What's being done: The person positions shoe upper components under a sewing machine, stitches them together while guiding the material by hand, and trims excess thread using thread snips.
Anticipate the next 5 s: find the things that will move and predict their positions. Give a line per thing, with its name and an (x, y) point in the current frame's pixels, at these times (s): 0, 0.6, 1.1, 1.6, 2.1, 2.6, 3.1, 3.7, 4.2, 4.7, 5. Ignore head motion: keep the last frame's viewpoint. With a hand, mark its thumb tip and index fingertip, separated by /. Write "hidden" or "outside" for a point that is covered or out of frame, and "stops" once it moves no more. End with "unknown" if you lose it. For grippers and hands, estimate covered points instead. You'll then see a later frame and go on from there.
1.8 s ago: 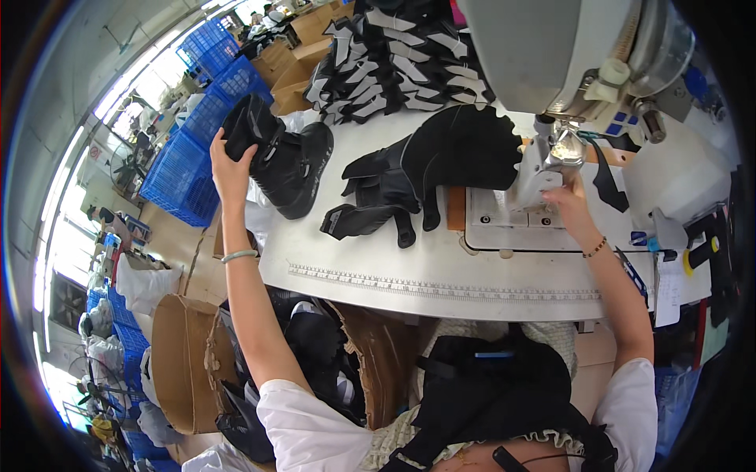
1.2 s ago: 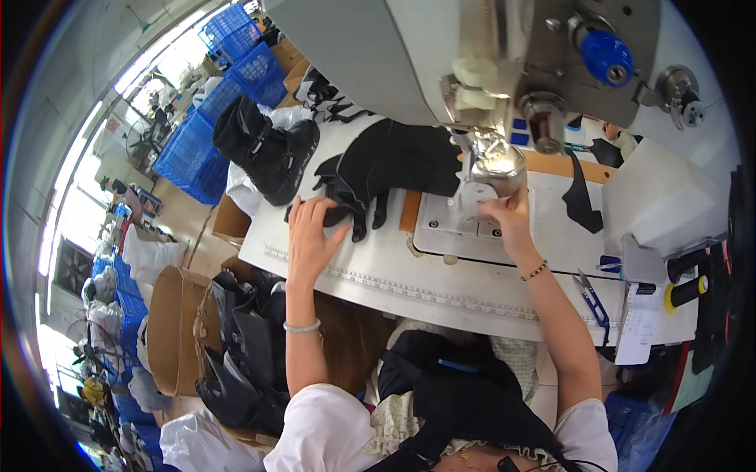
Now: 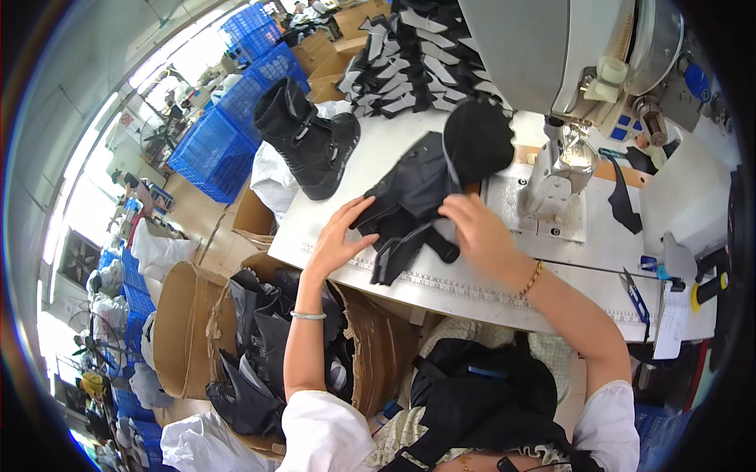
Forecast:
black boot upper: (425, 189) (429, 182) (432, 177) (413, 195) (397, 174) (425, 159) (416, 169) (403, 137) (463, 149) (488, 156) (496, 159)
left hand: (375, 241)/(372, 199) (388, 247)/(365, 220) (389, 244)/(393, 212) (395, 284)/(389, 257) (408, 251)/(432, 237) (429, 209)/(454, 217) (406, 213)/(418, 199) (409, 185)/(414, 171) (473, 126)/(467, 117) (490, 136)/(494, 132) (492, 145)/(499, 143)
right hand: (463, 227)/(448, 210) (490, 227)/(478, 220) (460, 207)/(470, 209) (404, 222)/(424, 230) (400, 149)/(411, 173) (431, 146)/(436, 167) (423, 173)/(435, 187) (592, 217)/(588, 227) (552, 147)/(561, 129) (562, 136)/(566, 119) (585, 149)/(593, 125)

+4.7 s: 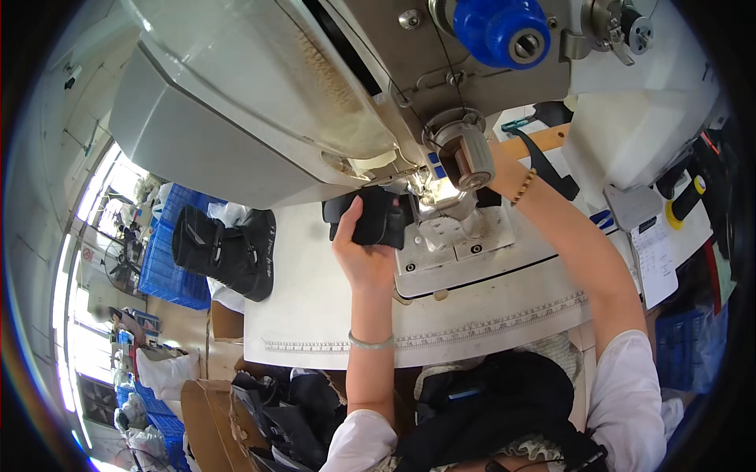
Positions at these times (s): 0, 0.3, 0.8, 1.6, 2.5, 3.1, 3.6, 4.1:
black boot upper: (372, 212) (379, 214) (384, 219) (384, 230) (387, 232) (368, 227) (398, 242) (370, 227)
left hand: (353, 204)/(358, 194) (361, 208)/(371, 199) (375, 232)/(384, 216) (402, 263)/(414, 237) (401, 270)/(415, 246) (423, 289)/(431, 223) (385, 249)/(382, 220) (424, 288)/(425, 235)
right hand: (436, 153)/(436, 131) (464, 157)/(461, 128) (467, 167)/(456, 159) (468, 169)/(461, 161) (467, 172)/(460, 161) (445, 247)/(451, 247) (431, 234)/(433, 245) (437, 238)/(445, 248)

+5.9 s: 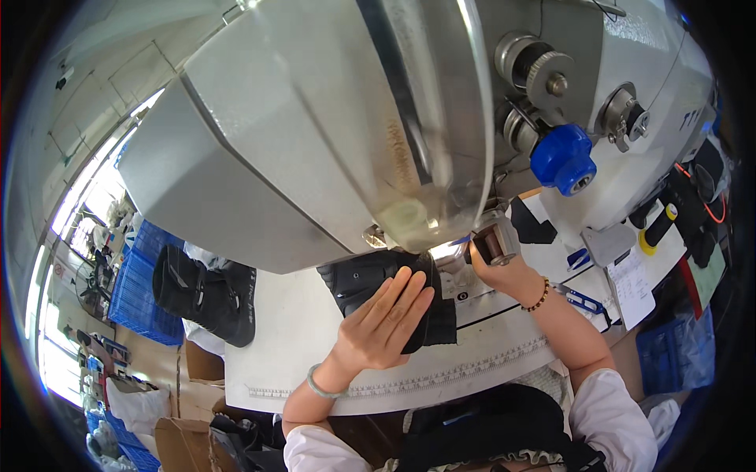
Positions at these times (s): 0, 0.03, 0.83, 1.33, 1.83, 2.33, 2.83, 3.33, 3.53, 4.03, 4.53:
black boot upper: (376, 277) (376, 278) (377, 279) (387, 279) (377, 278) (370, 278) (372, 278) (374, 279) (359, 266) (352, 255) (345, 259)
left hand: (406, 329)/(422, 287) (406, 329)/(422, 287) (385, 315)/(412, 279) (393, 293)/(390, 266) (384, 306)/(397, 276) (397, 313)/(403, 278) (407, 312)/(407, 277) (419, 381)/(426, 356) (386, 347)/(401, 314) (373, 327)/(383, 305) (374, 336)/(387, 313)
right hand: (479, 237)/(459, 235) (478, 237)/(459, 234) (478, 243)/(460, 235) (477, 251)/(459, 231) (481, 255)/(453, 233) (436, 301)/(427, 290) (438, 294)/(417, 285) (442, 298)/(432, 293) (446, 303)/(442, 293) (422, 324)/(393, 307) (418, 318)/(389, 298)

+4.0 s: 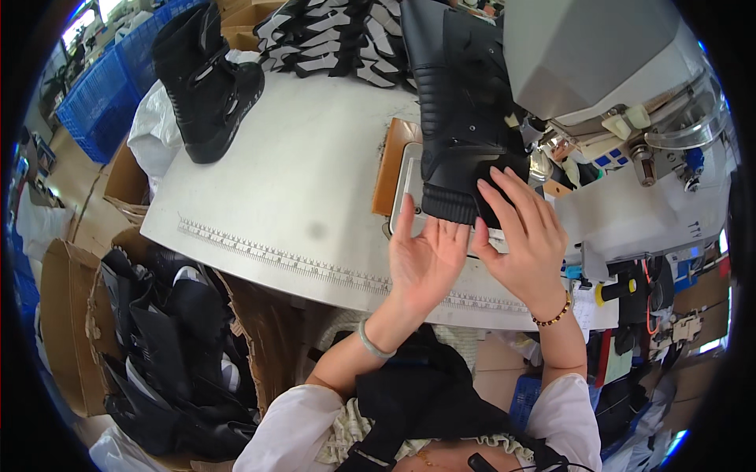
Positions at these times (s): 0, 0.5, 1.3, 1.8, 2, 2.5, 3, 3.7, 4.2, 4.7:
black boot upper: (463, 118) (468, 115) (464, 115) (460, 119) (447, 146) (454, 158) (451, 159) (470, 157) stops
left hand: (412, 202)/(442, 185) (425, 209)/(461, 191) (421, 210)/(456, 186) (412, 177)/(453, 178) (397, 176)/(424, 174) (380, 184)/(409, 178) (373, 185)/(400, 179) (425, 238)/(445, 216) (463, 205)/(495, 197) (472, 187)/(501, 180)
right hand: (490, 219)/(487, 185) (495, 211)/(497, 174) (497, 225)/(491, 182) (481, 241)/(482, 201) (518, 252)/(541, 235) (506, 211)/(489, 211) (522, 207)/(497, 222) (509, 207)/(495, 220) (516, 210)/(508, 222) (514, 195)/(502, 197)

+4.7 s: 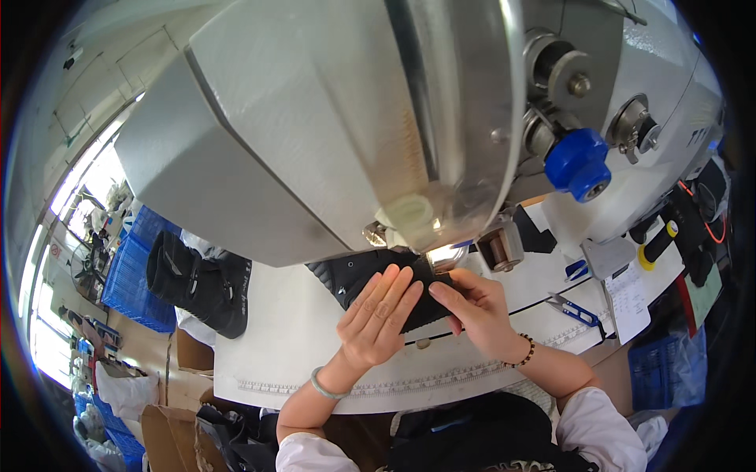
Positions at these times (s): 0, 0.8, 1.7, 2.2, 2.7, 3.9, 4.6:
blue thread snips: (575, 310) (575, 310) (575, 310) (575, 310) (575, 310) (490, 260) (504, 255)
left hand: (391, 304)/(414, 283) (388, 291)/(411, 266) (419, 302)/(415, 280) (419, 298)/(416, 284) (416, 294)/(416, 286) (414, 276)/(405, 267) (415, 275)/(416, 278)
right hand: (435, 288)/(430, 292) (450, 276)/(450, 290) (449, 265)/(432, 292) (450, 288)/(438, 268) (447, 290)/(445, 276) (475, 284)/(475, 257) (492, 271)/(492, 237)

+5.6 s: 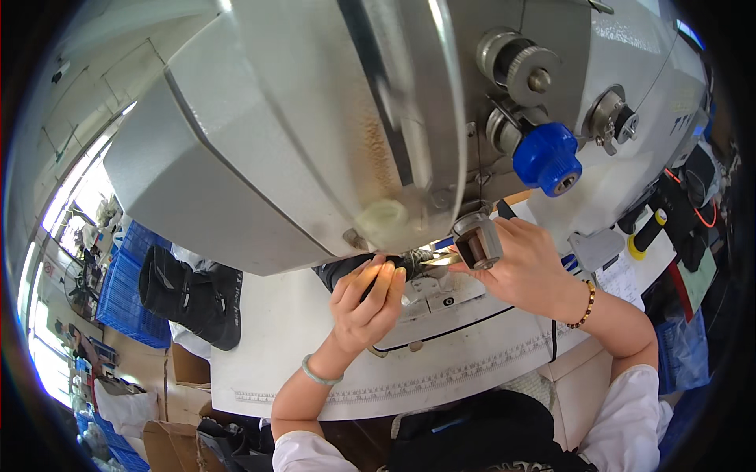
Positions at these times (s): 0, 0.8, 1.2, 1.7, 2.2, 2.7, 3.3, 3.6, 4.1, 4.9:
black boot upper: (354, 271) (365, 272) (359, 272) (330, 276) (326, 278) (312, 292) (308, 308) (329, 320) (339, 340) (338, 334)
blue thread snips: (455, 257) (450, 252) (445, 253) (445, 259) (445, 252) (476, 253) (509, 254) (420, 304) (444, 308) (445, 310)
left hand: (392, 275)/(399, 275) (374, 284)/(382, 264) (372, 282)/(385, 266) (375, 283)/(385, 266) (375, 287)/(386, 267) (383, 293)/(387, 268) (385, 301)/(374, 273) (384, 283)/(368, 254) (400, 292)/(386, 266) (375, 290)/(355, 279)
right hand: (458, 273)/(470, 250) (456, 263)/(452, 233) (456, 260)/(454, 233) (460, 264)/(473, 241) (456, 257)/(456, 231) (452, 252)/(462, 242) (467, 264)/(483, 241) (393, 311)/(402, 318) (411, 316)/(406, 305) (411, 325)/(408, 321)

